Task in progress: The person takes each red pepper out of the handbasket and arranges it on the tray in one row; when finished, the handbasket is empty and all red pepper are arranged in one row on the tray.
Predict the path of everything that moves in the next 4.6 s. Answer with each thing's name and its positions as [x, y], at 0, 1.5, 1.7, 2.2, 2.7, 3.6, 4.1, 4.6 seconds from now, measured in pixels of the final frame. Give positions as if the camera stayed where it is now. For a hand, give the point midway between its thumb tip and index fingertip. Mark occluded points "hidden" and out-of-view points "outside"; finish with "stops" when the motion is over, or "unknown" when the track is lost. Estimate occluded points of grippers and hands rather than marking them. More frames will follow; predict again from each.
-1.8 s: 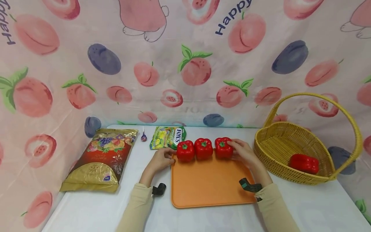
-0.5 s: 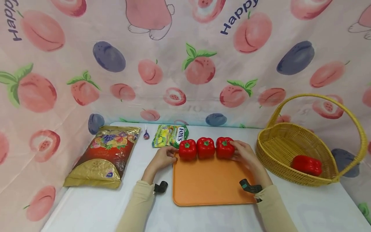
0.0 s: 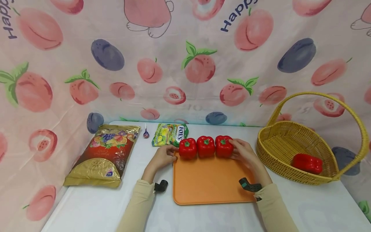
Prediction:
red bell pepper: [307, 164] [307, 164] [307, 164] [307, 164] [307, 164] hidden hidden [283, 151]
right hand: [230, 139] [249, 132] [255, 130] [267, 128] [275, 129] unknown

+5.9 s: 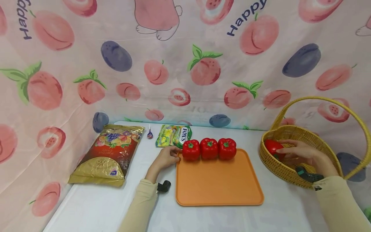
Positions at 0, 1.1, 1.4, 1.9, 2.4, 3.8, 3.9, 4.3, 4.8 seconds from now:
red bell pepper: [274, 149] [277, 148] [278, 145] [281, 138] [279, 135] [249, 139] [249, 139] [248, 141] [246, 142]
right hand: [279, 146] [282, 147] [283, 142] [286, 134] [284, 130] [254, 133] [253, 133] [251, 135] [249, 136]

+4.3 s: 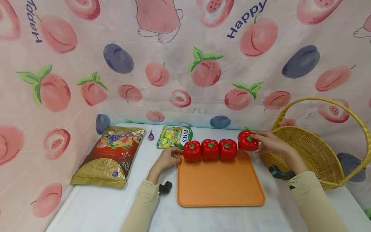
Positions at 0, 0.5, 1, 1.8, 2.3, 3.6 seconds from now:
red bell pepper: [248, 141] [248, 142] [246, 144] [246, 149] stops

